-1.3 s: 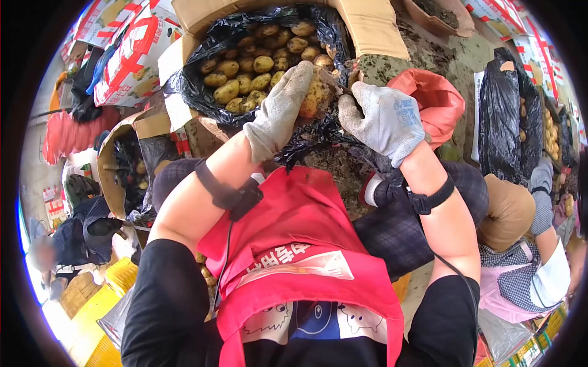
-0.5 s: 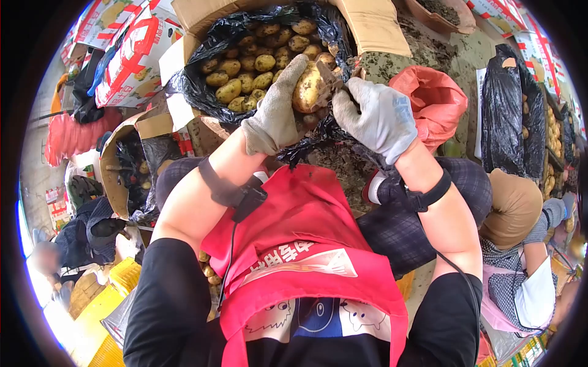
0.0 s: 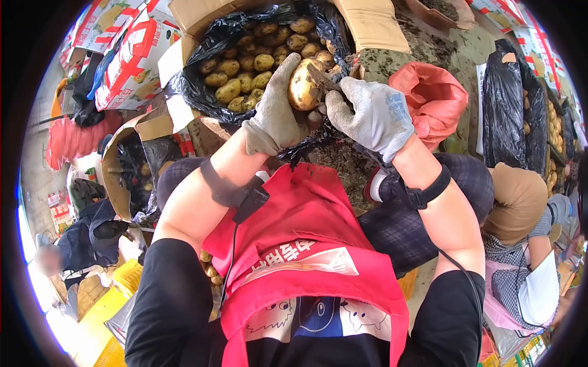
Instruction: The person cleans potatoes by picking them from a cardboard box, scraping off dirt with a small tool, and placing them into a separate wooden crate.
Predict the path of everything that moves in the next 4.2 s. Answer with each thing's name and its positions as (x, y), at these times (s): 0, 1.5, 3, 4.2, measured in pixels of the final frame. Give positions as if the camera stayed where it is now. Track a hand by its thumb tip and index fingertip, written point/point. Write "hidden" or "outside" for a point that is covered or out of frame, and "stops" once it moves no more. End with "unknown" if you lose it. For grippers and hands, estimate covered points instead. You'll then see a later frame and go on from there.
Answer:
small muddy scraping knife: (326, 82) (312, 106) (340, 75) (332, 75)
left hand: (294, 56)/(322, 68) (290, 66)/(316, 71) (302, 68)/(327, 71) (291, 60)/(319, 66)
right hand: (329, 97)/(345, 99) (315, 117)/(331, 115) (340, 90)/(352, 98) (330, 93)/(345, 98)

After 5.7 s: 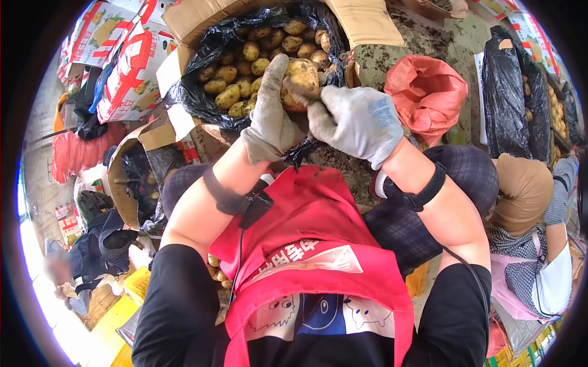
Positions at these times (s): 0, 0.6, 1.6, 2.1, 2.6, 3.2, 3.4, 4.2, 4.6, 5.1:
small muddy scraping knife: (306, 94) (328, 74) (311, 114) (330, 84) (340, 61) (336, 70) (316, 98) (312, 108) (309, 112) (316, 92)
mud-caked yellow potato: (300, 84) (305, 87) (306, 84) (302, 84) (309, 73) (310, 78) (314, 77) (301, 89) (290, 87) (139, 233)
left hand: (279, 59)/(317, 65) (288, 66)/(312, 59) (316, 87)/(308, 53) (276, 60)/(316, 66) (324, 88)/(312, 50) (314, 92)/(313, 51) (322, 91)/(317, 50) (279, 66)/(313, 72) (269, 66)/(302, 72) (127, 232)/(136, 225)
right hand: (312, 107)/(330, 107) (330, 90)/(346, 91) (316, 122)/(334, 115) (327, 94)/(345, 99) (342, 79)/(355, 85) (338, 86)/(353, 91) (325, 108)/(342, 109) (313, 114)/(331, 111) (312, 122)/(330, 120) (320, 110)/(335, 107)

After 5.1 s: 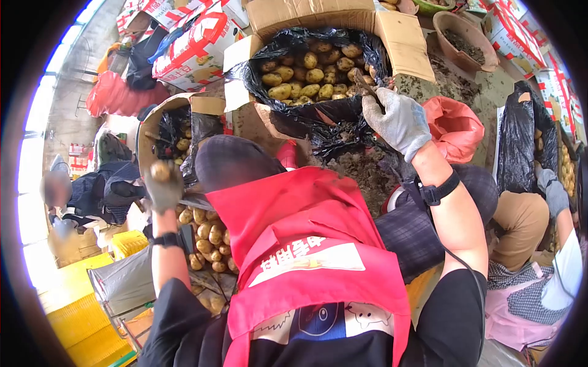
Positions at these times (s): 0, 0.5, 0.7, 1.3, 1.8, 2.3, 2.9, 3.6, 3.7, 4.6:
small muddy scraping knife: (366, 86) (372, 80) (376, 80) (378, 74) (367, 94) (387, 70) (358, 96) (376, 68) (381, 70) hidden
small yellow potato: hidden hidden hidden (326, 54) (355, 90) (355, 77) (353, 90) (335, 70) (323, 65) (155, 273)
left hand: (149, 166)/(162, 163) (175, 118)/(175, 103) (270, 41)/(278, 43) (333, 60)/(323, 53) (366, 106)/(358, 79) (351, 76)/(365, 66) (343, 70)/(359, 90) (320, 54)/(343, 63) (307, 51)/(332, 58) (143, 272)/(150, 272)
right hand: (366, 98)/(376, 102) (372, 90)/(383, 99) (380, 89)/(392, 101) (384, 82)/(394, 90) (370, 97)/(379, 105) (388, 80)/(397, 91) (363, 103)/(375, 110) (374, 80)/(381, 92) (378, 83)/(385, 93) (362, 111)/(369, 124)

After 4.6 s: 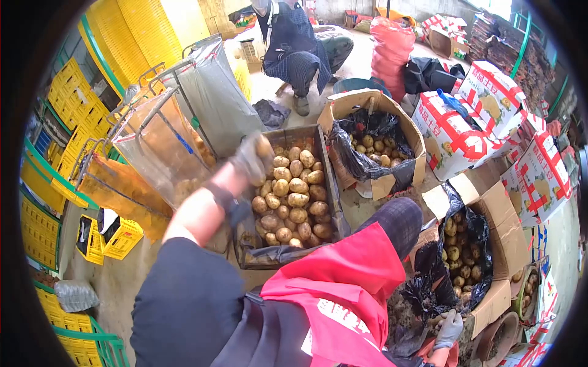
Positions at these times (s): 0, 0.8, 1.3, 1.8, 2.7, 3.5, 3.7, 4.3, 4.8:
small muddy scraping knife: hidden (489, 322) (489, 332) (488, 322) (460, 311) (471, 316) (473, 314) stops
smooth oval yellow potato: hidden hidden hidden (461, 262) (466, 308) (470, 305) (469, 305) (476, 300) (471, 305)
left hand: (259, 131)/(262, 141) (453, 114)/(458, 122) (463, 259)/(474, 254) (460, 267)/(465, 257) (456, 315)/(477, 303) (459, 312)/(483, 298) (459, 310)/(483, 299) (486, 287)/(479, 304) (481, 294)/(471, 309)
right hand: (454, 310)/(446, 318) (484, 322)/(477, 322) (483, 333)/(479, 339) (483, 325)/(482, 329) (458, 317)/(454, 323) (469, 318)/(461, 325) (469, 319)/(462, 326) (476, 320)/(468, 326) (474, 317)/(467, 323)

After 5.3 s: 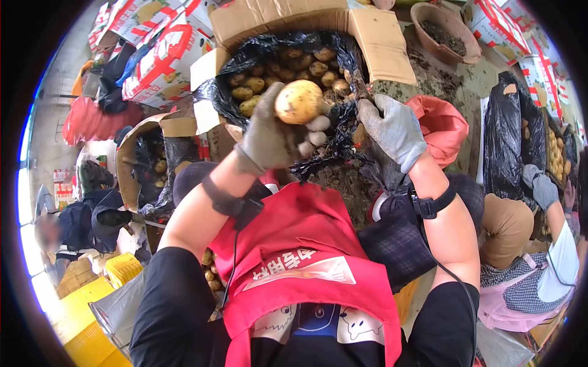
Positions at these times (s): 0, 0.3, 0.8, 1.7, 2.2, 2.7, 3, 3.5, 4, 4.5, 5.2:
small muddy scraping knife: (362, 90) (364, 96) (360, 97) (355, 86) (347, 113) (339, 101) (340, 101) (331, 113) (349, 94) (352, 96) (332, 135)
smooth oval yellow potato: (299, 102) (131, 170) hidden hidden hidden hidden hidden hidden hidden hidden hidden
oblong muddy potato: hidden hidden hidden (292, 96) (330, 114) (321, 103) (319, 100) (323, 99) stops
left hand: (277, 79)/(326, 104) (117, 171)/(142, 154) (153, 164)/(156, 149) (290, 103)/(299, 94) (325, 98)/(342, 95) (312, 85)/(328, 86) (307, 85)/(327, 88) (311, 78)/(330, 82) (314, 82)/(334, 90) (318, 80)/(342, 87) (313, 82)/(331, 94)
right hand: (361, 102)/(370, 112) (362, 110)/(369, 119) (359, 111)/(371, 121) (359, 97)/(372, 107) (348, 123)/(359, 133) (340, 109)/(354, 117) (343, 108)/(357, 114) (340, 121)/(355, 125) (351, 107)/(364, 114) (354, 107)/(366, 114) (332, 139)/(347, 138)

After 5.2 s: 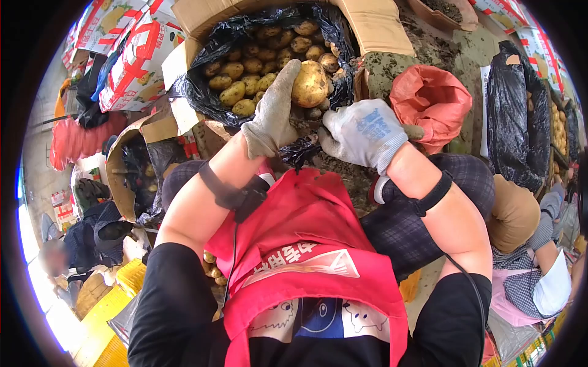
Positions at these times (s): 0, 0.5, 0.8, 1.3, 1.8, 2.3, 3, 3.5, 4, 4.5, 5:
small muddy scraping knife: (322, 124) (321, 117) (339, 84) (325, 105) (349, 94) (356, 94) (361, 63) (334, 78) (314, 118) (308, 102) (344, 71)
oblong muddy potato: (309, 84) (312, 92) (308, 93) (303, 92) (120, 217) hidden hidden hidden hidden hidden hidden
large yellow potato with mud patches: hidden hidden hidden hidden hidden hidden hidden (273, 69) (318, 92) (313, 80) (319, 97)
left hand: (292, 65)/(316, 75) (299, 70)/(323, 77) (293, 67)/(320, 77) (290, 71)/(320, 77) (111, 215)/(120, 194) (111, 191)/(121, 174) (271, 86)/(265, 71) (261, 47)/(296, 54) (304, 67)/(332, 79) (292, 60)/(323, 66) (306, 63)/(340, 78)
right hand: (322, 130)/(339, 125) (332, 125)/(350, 123) (341, 100)/(357, 105) (331, 116)/(346, 116) (344, 112)/(354, 109) (352, 112)/(361, 111) (362, 74)/(370, 74) (340, 93)/(357, 98) (327, 126)/(345, 124) (318, 112)/(337, 113) (350, 87)/(361, 91)

